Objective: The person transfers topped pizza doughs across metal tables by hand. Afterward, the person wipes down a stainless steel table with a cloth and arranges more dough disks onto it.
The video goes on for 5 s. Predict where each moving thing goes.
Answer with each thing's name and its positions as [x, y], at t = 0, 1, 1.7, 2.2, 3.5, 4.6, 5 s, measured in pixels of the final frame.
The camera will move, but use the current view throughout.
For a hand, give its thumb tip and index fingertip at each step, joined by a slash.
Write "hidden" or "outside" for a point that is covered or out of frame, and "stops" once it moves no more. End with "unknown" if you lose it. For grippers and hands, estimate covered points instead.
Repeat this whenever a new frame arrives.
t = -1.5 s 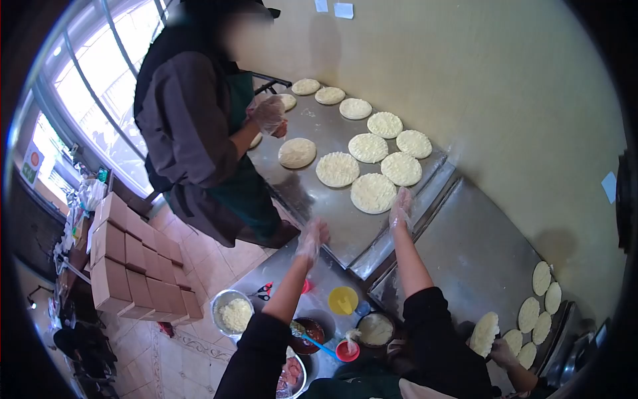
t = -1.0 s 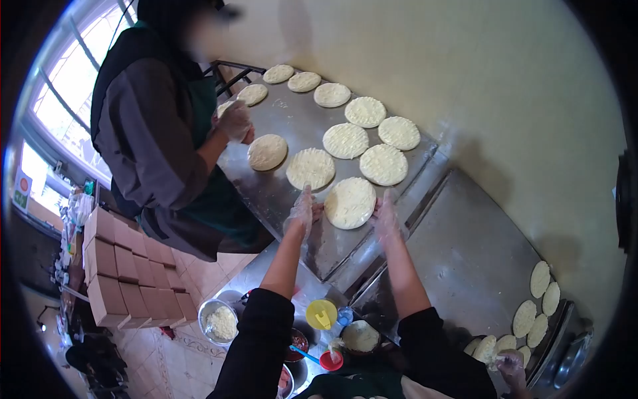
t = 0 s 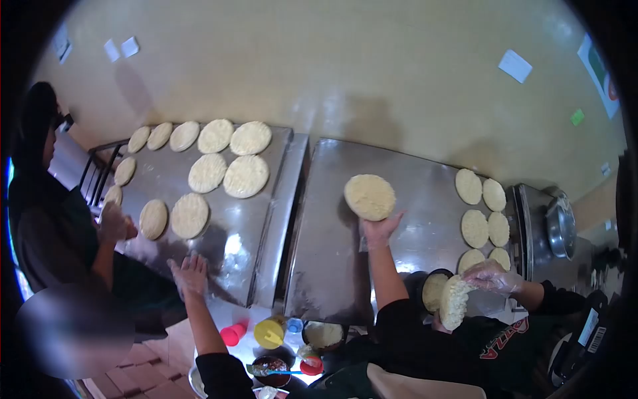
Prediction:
topped round pizza dough: [370, 197] [438, 176] stops
topped round pizza dough: [189, 215] [189, 215] [192, 219] [224, 232] [444, 218] stops
topped round pizza dough: [245, 176] [245, 176] [245, 176] [245, 176] [245, 176] [248, 194] [263, 221]
left hand: [169, 261]/[188, 257] [160, 253]/[174, 247] [156, 223]/[169, 230] [174, 243]/[199, 240] [202, 275]/[221, 267] [198, 203]/[218, 213] [203, 230]/[227, 235]
right hand: [406, 210]/[381, 192] [367, 160]/[353, 161] [203, 187]/[205, 199] [254, 206]/[220, 216] [414, 209]/[400, 208] [278, 161]/[251, 177] [302, 193]/[265, 203]

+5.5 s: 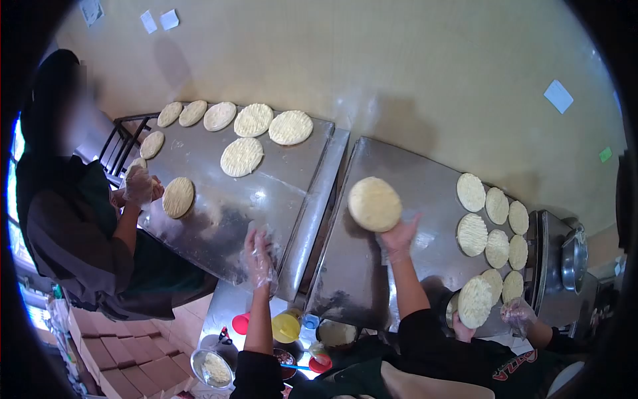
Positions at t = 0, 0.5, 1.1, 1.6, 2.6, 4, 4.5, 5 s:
topped round pizza dough: [375, 204] [440, 179] stops
topped round pizza dough: [178, 198] [178, 198] [178, 198] [235, 200] [373, 191] [400, 167] stops
left hand: [259, 236]/[255, 229] [262, 249]/[252, 238] [261, 249]/[247, 239] [198, 201]/[207, 207] [237, 229]/[250, 222] [214, 151]/[206, 153] [220, 133]/[216, 147] [205, 153]/[235, 167]
right hand: [421, 212]/[387, 201] [463, 193]/[450, 180] [307, 115]/[319, 117] [248, 164]/[252, 172] [415, 200]/[387, 185] [262, 157]/[276, 151] [265, 161]/[279, 155] [281, 153]/[280, 167]

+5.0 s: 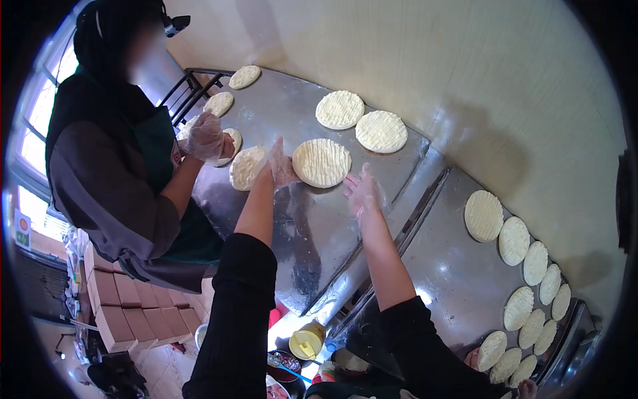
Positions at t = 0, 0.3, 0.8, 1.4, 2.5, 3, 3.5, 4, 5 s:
topped round pizza dough: [321, 163] [329, 173] [359, 203] [497, 291] stops
topped round pizza dough: [381, 132] [381, 132] [381, 132] [381, 132] [379, 132] [365, 142] [373, 170] [370, 194] [451, 263]
left hand: [276, 135]/[308, 159] [281, 154]/[317, 167] [286, 212]/[320, 221] [288, 252]/[310, 245] [304, 272]/[308, 256] stops
right hand: [368, 163]/[360, 174] [377, 179]/[348, 181] [415, 216]/[374, 195] [513, 323]/[515, 291] [404, 112]/[409, 123] [407, 116]/[386, 133] [418, 176]/[379, 162] [426, 192]/[381, 183] [477, 294]/[467, 263]

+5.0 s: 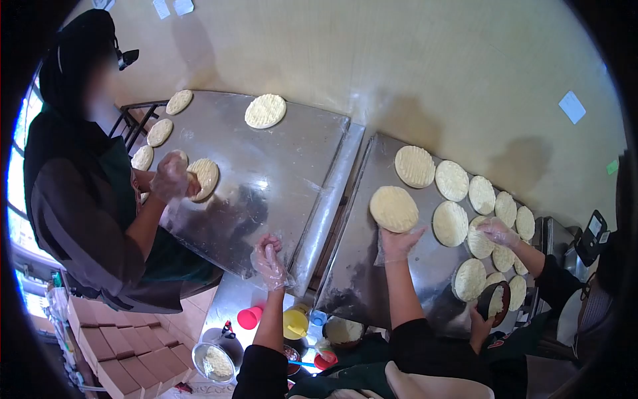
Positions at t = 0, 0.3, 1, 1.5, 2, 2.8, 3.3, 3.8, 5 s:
topped round pizza dough: [394, 208] [413, 209] stops
topped round pizza dough: [265, 111] [265, 111] [264, 111] [257, 125] [249, 136] [246, 149] [262, 155] [291, 176] [383, 261]
left hand: [268, 246]/[269, 235] [269, 245]/[269, 235] [270, 245]/[266, 235] [271, 244]/[268, 234] [274, 244]/[267, 235] [272, 245]/[256, 237] [273, 246]/[255, 238] [276, 238]/[256, 230] [336, 261]/[345, 260]
right hand: [428, 227]/[409, 205] [436, 228]/[418, 216] [280, 97]/[290, 101] [276, 93]/[283, 105] [257, 93]/[266, 102] [221, 121]/[232, 123] [226, 135]/[245, 140] [283, 133]/[303, 152] [422, 242]/[395, 245]

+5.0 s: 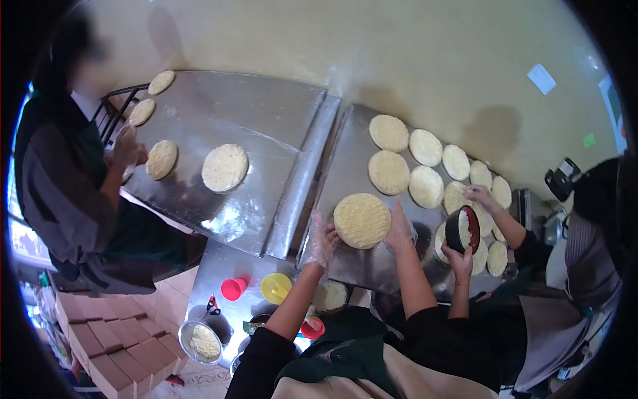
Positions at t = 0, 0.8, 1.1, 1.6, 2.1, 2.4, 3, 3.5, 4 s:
topped round pizza dough: [362, 220] [418, 228] stops
topped round pizza dough: [225, 167] [225, 167] [225, 167] [225, 168] [252, 189] [327, 210] [373, 219] [377, 216] [377, 216]
left hand: [316, 213]/[324, 217] [394, 229]/[398, 233] [269, 208]/[276, 206] [187, 156]/[200, 165] [200, 173]/[232, 183] [283, 192]/[305, 202] [347, 211]/[349, 210] [278, 214]/[273, 210] [234, 246]/[226, 244]
right hand: [398, 198]/[372, 204] [334, 220]/[337, 201] [287, 159]/[282, 160] [247, 142]/[254, 149] [279, 156]/[265, 170] [356, 184]/[345, 192] [378, 187]/[385, 178] [305, 201]/[304, 189] [237, 215]/[233, 200]

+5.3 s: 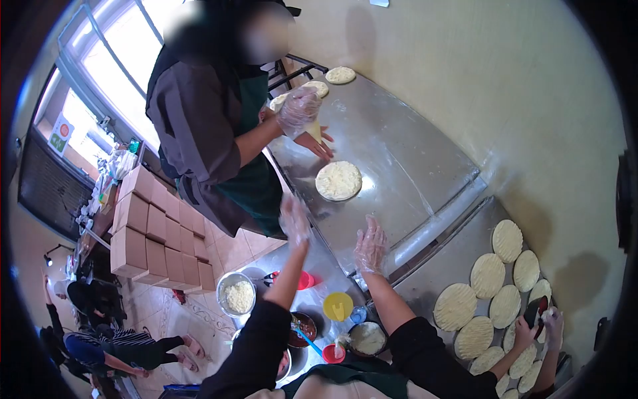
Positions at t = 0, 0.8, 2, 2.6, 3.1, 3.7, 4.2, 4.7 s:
topped round pizza dough: [338, 181] [338, 183] [363, 236] [412, 339] [412, 351] [412, 351] [412, 351] hidden
left hand: [298, 201]/[294, 198] [324, 144]/[319, 151] [333, 198]/[354, 217] [401, 307]/[405, 313] [378, 316]/[389, 315] [259, 346]/[290, 347] [264, 331]/[287, 324] [266, 323]/[289, 317]
right hand: [361, 233]/[369, 218] [367, 230]/[379, 213] [393, 240]/[386, 238] [441, 346]/[433, 336] [445, 349]/[449, 350] [351, 321]/[352, 314] [338, 251]/[338, 243] [333, 240]/[335, 231]

